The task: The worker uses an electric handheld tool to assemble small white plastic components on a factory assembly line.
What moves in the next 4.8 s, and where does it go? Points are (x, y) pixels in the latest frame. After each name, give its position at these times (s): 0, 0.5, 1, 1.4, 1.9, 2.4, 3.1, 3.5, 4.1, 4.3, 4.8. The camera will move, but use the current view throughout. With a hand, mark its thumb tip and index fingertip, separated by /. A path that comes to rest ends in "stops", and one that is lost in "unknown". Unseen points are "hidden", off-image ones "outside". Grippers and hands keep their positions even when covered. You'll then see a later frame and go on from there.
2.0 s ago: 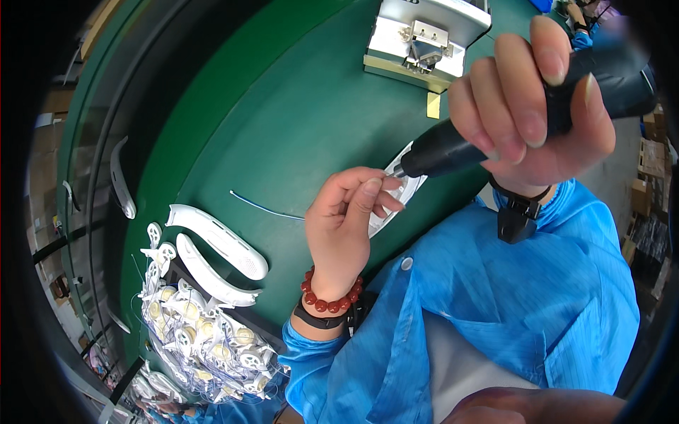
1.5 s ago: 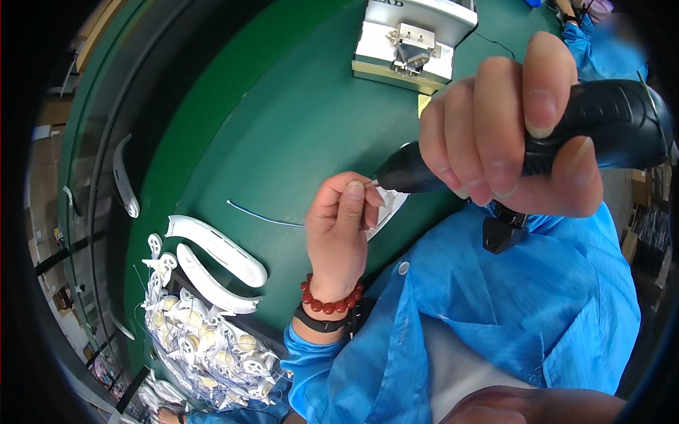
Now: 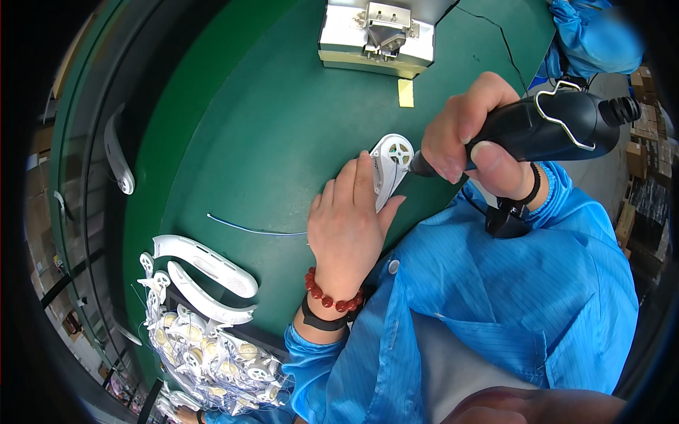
black electric screwdriver: (525, 131) (520, 149) (527, 146) (526, 121) outside outside outside (428, 10) (419, 52) (406, 42) (428, 91)
curved white plastic shell with wire: (384, 178) (385, 173) (387, 168) (387, 164) (389, 159) (393, 152) (384, 149) (375, 139) (368, 140) (357, 134) (353, 135)
left hand: (392, 200)/(363, 156) (391, 189)/(365, 149) (395, 186)/(367, 146) (394, 183)/(366, 142) (394, 173)/(369, 132) (398, 168)/(371, 128) (397, 168)/(357, 127) (384, 154)/(344, 118) (377, 156)/(337, 125) (367, 148)/(328, 119) (356, 150)/(325, 119)
right hand: (470, 154)/(467, 128) (460, 172)/(465, 144) (469, 183)/(464, 145) (480, 168)/(466, 127) outside outside outside outside/(401, 5) (379, 102)/(368, 74) (362, 92)/(352, 67) (366, 162)/(354, 115)

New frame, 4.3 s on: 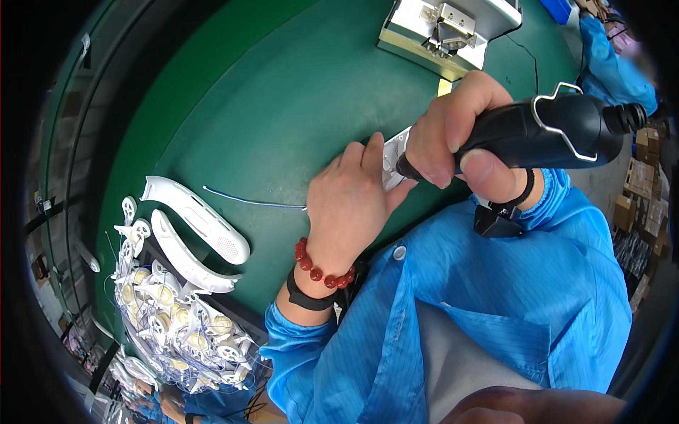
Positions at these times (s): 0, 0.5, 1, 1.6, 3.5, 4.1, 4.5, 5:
black electric screwdriver: (525, 134) (523, 191) (515, 154) (486, 89) (485, 98) (432, 111) (427, 139) (561, 83)
curved white plastic shell with wire: (390, 162) (386, 161) (381, 149) (356, 162) (277, 7) stops
curved white plastic shell with wire: (87, 257) (87, 257) (87, 257) (87, 257) (93, 200) (94, 149) (74, 201) (274, 315)
left hand: (404, 185)/(374, 143) (392, 184)/(372, 143) (391, 173)/(370, 132) (378, 171)/(362, 128) (95, 207)/(82, 182) (89, 166)/(82, 179) unknown
right hand: (468, 168)/(453, 123) (440, 235)/(441, 180) (469, 191)/(459, 141) (413, 127)/(420, 91) (416, 123)/(420, 104) (389, 129)/(397, 102) (395, 156)/(407, 124) (513, 78)/(515, 73)

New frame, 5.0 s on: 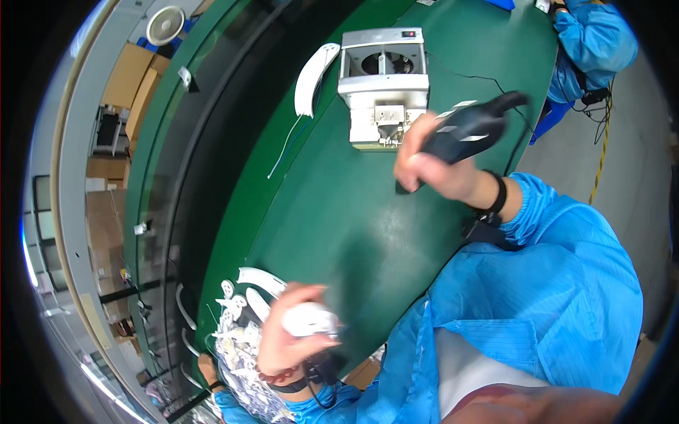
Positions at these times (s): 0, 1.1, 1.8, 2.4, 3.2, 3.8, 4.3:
black electric screwdriver: (459, 136) (415, 83) (394, 102) (398, 188) (419, 201) (416, 216) (415, 194)
curved white plastic shell with wire: (310, 320) (362, 243) (381, 243) (379, 245) (381, 245) (387, 237) (388, 236)
left hand: (335, 341)/(309, 283) (360, 252)/(344, 236) (375, 237)/(375, 231) (373, 238)/(373, 232) (383, 242)/(372, 234) (407, 240)/(385, 237) (407, 238)/(387, 236)
right hand: (406, 164)/(413, 154) (382, 94)/(380, 87) (364, 113)/(373, 105) (382, 204)/(381, 190) (385, 227)/(385, 209) (382, 235)/(386, 211) (380, 218)/(384, 204)

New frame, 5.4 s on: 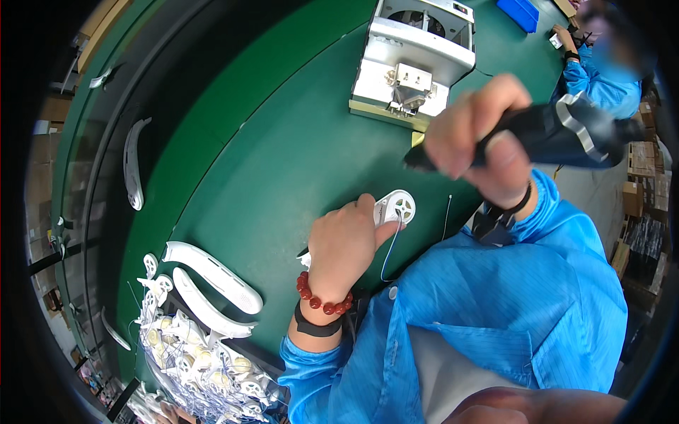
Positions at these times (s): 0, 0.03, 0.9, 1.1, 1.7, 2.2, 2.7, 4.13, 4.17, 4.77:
black electric screwdriver: (525, 138) (531, 125) (499, 48) (495, 49) (505, 198) (501, 199) (497, 204) (534, 85) (531, 74) (499, 46)
left hand: (394, 226)/(365, 218) (395, 226)/(365, 217) (395, 227)/(367, 217) (394, 229)/(370, 214) (383, 236)/(364, 205) (378, 234)/(364, 206) stops
right hand: (491, 148)/(481, 125) (504, 127)/(487, 108) (458, 41)/(447, 33) (441, 40)/(449, 42) (497, 224)/(481, 191) (462, 221)/(457, 194) (454, 234)/(455, 204) (524, 71)/(503, 68) (508, 57)/(490, 57) (443, 35)/(454, 37)

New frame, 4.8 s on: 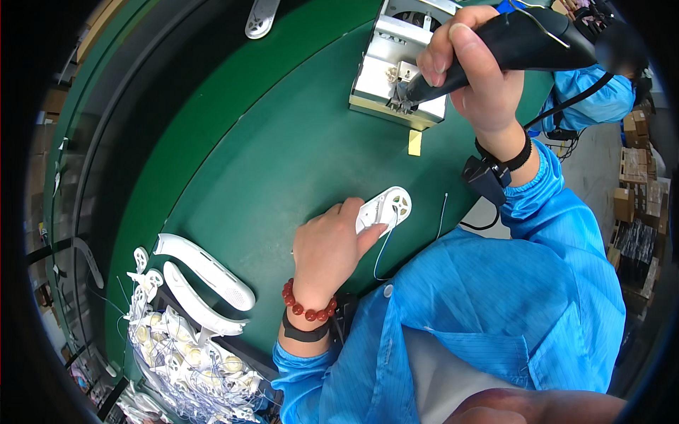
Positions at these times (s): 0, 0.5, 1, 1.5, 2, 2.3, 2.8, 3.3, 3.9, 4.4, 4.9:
black electric screwdriver: (504, 48) (480, 40) (490, 201) (477, 211) (476, 235) (474, 246) (474, 239) (482, 223) (559, 218) (482, 202) (485, 196)
curved white plastic shell with wire: (373, 215) (384, 205) (387, 210) (384, 212) (385, 212) (385, 211) (385, 211) (377, 208) (328, 162) (206, 93) (225, 88)
curved white plastic shell with wire: (89, 261) (89, 261) (89, 261) (89, 261) (89, 261) (89, 261) (89, 261) (89, 261) (89, 261) (89, 261) (117, 123)
left hand: (380, 227)/(358, 214) (390, 221)/(367, 202) (399, 238)/(376, 197) (387, 240)/(376, 194) (387, 238)/(376, 195) (386, 236)/(373, 196) (386, 237)/(374, 197) (382, 236)/(370, 193) (280, 195)/(283, 131) (212, 107)/(184, 90) (144, 146)/(120, 168)
right hand: (452, 34)/(462, 37) (442, 27)/(441, 36) (482, 230)/(464, 187) (449, 247)/(442, 205) (443, 273)/(441, 232) (441, 283)/(442, 246) (442, 279)/(442, 240) (421, 268)/(422, 233) (534, 259)/(538, 222) (438, 220)/(444, 197) (434, 216)/(443, 196)

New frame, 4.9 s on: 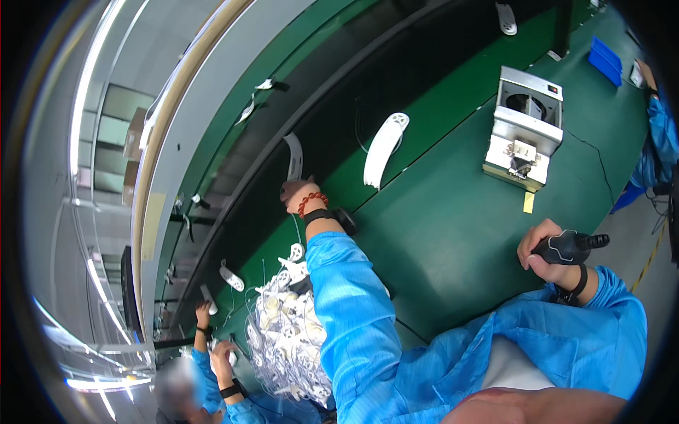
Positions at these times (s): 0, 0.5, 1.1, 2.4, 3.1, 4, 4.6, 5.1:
black electric screwdriver: (562, 248) (551, 239) (552, 224) (551, 118) (548, 117) (543, 115) (545, 209) (538, 206)
curved white plastic shell with wire: (294, 159) (288, 171) (349, 316) (479, 279) (484, 264) (491, 265) (489, 259) (487, 257)
left hand: (310, 178)/(286, 190) (295, 181)/(290, 179) (312, 279)/(319, 245) (454, 290)/(462, 270) (469, 272)/(464, 258) (494, 283)/(477, 255) (497, 279)/(479, 245) (494, 274)/(476, 243)
right hand: (524, 261)/(532, 246) (514, 257)/(522, 241) (518, 243)/(525, 233) (518, 119)/(522, 119) (517, 118)/(522, 117) (514, 121)/(519, 122) (520, 229)/(518, 207) (507, 230)/(507, 208)

